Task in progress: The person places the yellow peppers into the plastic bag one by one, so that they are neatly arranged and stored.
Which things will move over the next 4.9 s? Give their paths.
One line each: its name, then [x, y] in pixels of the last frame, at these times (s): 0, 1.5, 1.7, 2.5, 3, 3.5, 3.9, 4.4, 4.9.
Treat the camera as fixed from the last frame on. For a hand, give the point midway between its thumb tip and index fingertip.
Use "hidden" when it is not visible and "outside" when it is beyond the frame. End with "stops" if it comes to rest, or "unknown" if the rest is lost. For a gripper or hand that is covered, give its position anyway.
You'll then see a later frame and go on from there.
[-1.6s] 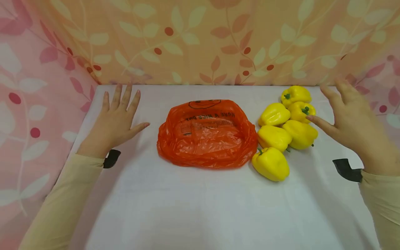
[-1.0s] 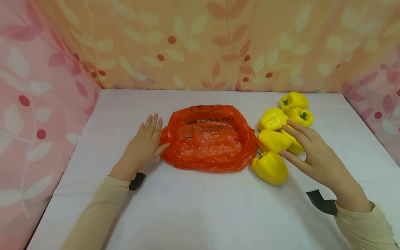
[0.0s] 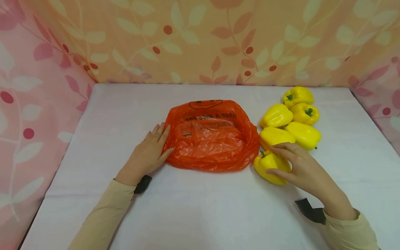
yellow bell pepper: [272, 167] [253, 153] [247, 147] [218, 128] [202, 120] [186, 111] [178, 113] [178, 118] [183, 118]
right hand: [269, 163] [260, 154] [255, 149] [227, 126] [210, 118] [193, 107] [183, 109] [182, 114] [188, 114]

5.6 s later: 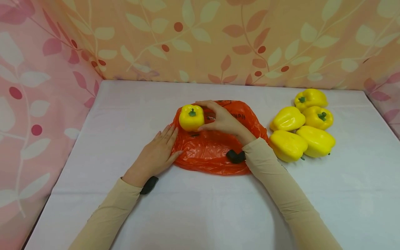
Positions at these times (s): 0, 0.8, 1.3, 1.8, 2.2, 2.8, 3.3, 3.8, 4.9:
right hand: [195, 115] [203, 112] [216, 109] [235, 115] [255, 121] [284, 133] [299, 140] [306, 139] [303, 143]

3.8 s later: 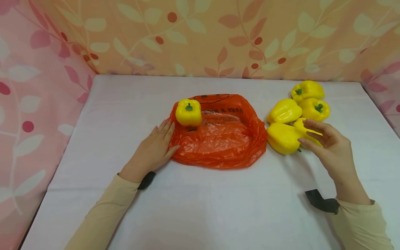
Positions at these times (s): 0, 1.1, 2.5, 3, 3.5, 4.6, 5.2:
right hand: [303, 131] [300, 136] [290, 140] [290, 138] [291, 137] [284, 139] [284, 137]

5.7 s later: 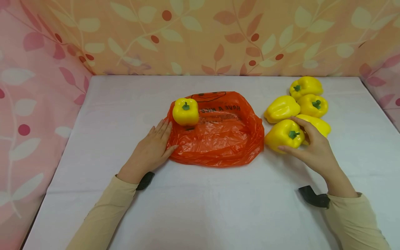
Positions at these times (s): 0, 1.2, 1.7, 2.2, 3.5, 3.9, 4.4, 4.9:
yellow bell pepper: [284, 136] [260, 125] [239, 127] [217, 131] [195, 139] [186, 136] stops
right hand: [285, 133] [259, 124] [236, 127] [213, 131] [191, 140] [195, 138] [193, 137] [192, 135]

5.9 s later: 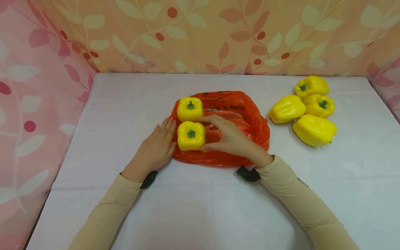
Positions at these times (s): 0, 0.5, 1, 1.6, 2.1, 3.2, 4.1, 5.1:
right hand: [199, 135] [207, 134] [231, 130] [260, 128] [290, 129] [336, 128] [328, 133] [336, 129]

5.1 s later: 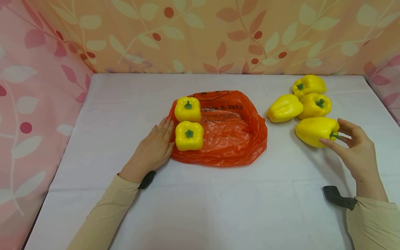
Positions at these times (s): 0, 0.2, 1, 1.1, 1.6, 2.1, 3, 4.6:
yellow bell pepper: [317, 132] [318, 132] [312, 126] [309, 124] [293, 117] [277, 111] [234, 103] [213, 107]
right hand: [333, 128] [332, 128] [323, 122] [320, 121] [303, 114] [285, 108] [237, 101] [208, 105]

